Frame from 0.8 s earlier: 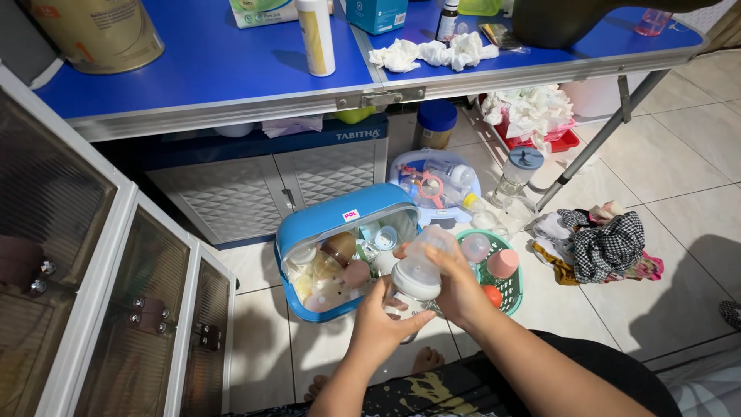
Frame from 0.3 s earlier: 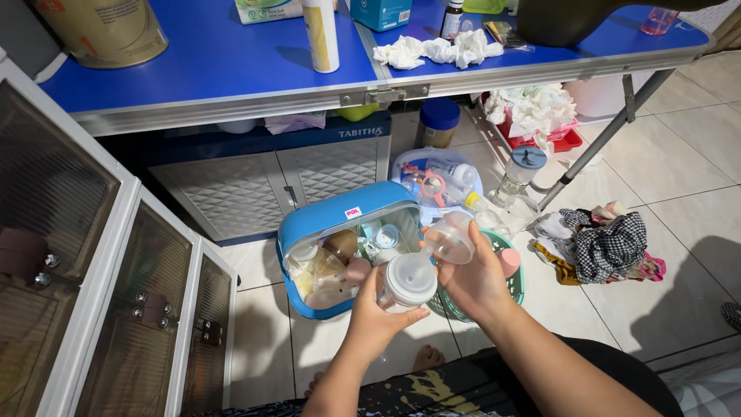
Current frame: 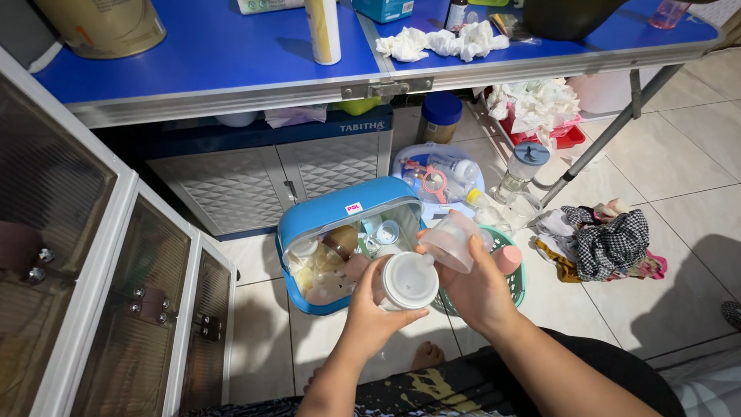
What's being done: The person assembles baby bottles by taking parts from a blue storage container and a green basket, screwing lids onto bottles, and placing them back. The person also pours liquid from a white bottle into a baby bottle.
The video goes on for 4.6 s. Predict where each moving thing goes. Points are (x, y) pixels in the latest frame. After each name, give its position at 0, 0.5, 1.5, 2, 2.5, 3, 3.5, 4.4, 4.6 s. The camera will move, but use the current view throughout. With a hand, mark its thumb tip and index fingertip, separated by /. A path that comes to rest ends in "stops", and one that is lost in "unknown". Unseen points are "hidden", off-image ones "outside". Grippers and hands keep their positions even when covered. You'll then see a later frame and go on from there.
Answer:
clear baby bottle with white collar and teat: (405, 286) (394, 315) (425, 311) stops
translucent bottle cap: (453, 241) (434, 251) (531, 308) (525, 308) (512, 310) (535, 302) (522, 300) (513, 298) (520, 293)
left hand: (427, 310)/(396, 259) (417, 355)/(421, 280) (441, 325)/(416, 266) (444, 325)/(417, 268) (441, 322)/(415, 268) (447, 323)/(417, 267) (444, 323)/(416, 267) (436, 316)/(413, 269) (435, 311)/(415, 272)
right hand: (474, 237)/(447, 217) (434, 270)/(441, 225) (543, 359)/(578, 286) (537, 354)/(571, 288) (522, 352)/(554, 292) (550, 342)/(577, 272) (536, 340)/(565, 275) (526, 335)/(552, 275) (546, 327)/(555, 260)

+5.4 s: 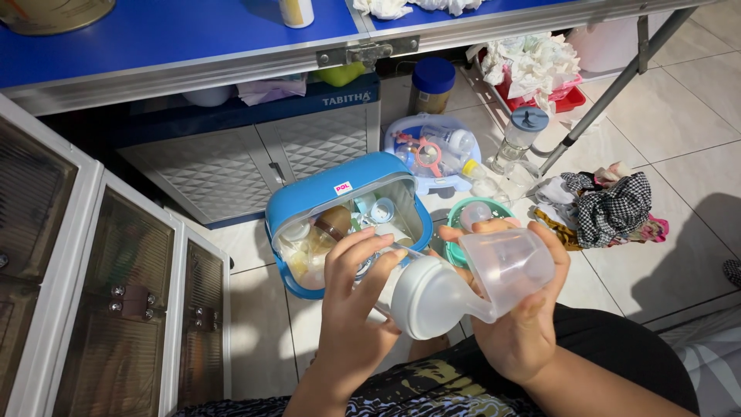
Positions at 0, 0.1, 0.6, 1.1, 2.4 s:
clear baby bottle with white collar and teat: (418, 294) (417, 293) (411, 283) (402, 275) (397, 288)
translucent bottle cap: (507, 270) (503, 269) (481, 249) (473, 228) (412, 242)
left hand: (417, 290)/(401, 255) (416, 288)/(401, 256) (414, 286)/(391, 246) (414, 302)/(397, 247) (404, 285)/(401, 277)
right hand: (537, 302)/(536, 229) (534, 298)/(532, 228) (504, 277)/(504, 215) (494, 238)/(488, 198) (405, 270)/(401, 212)

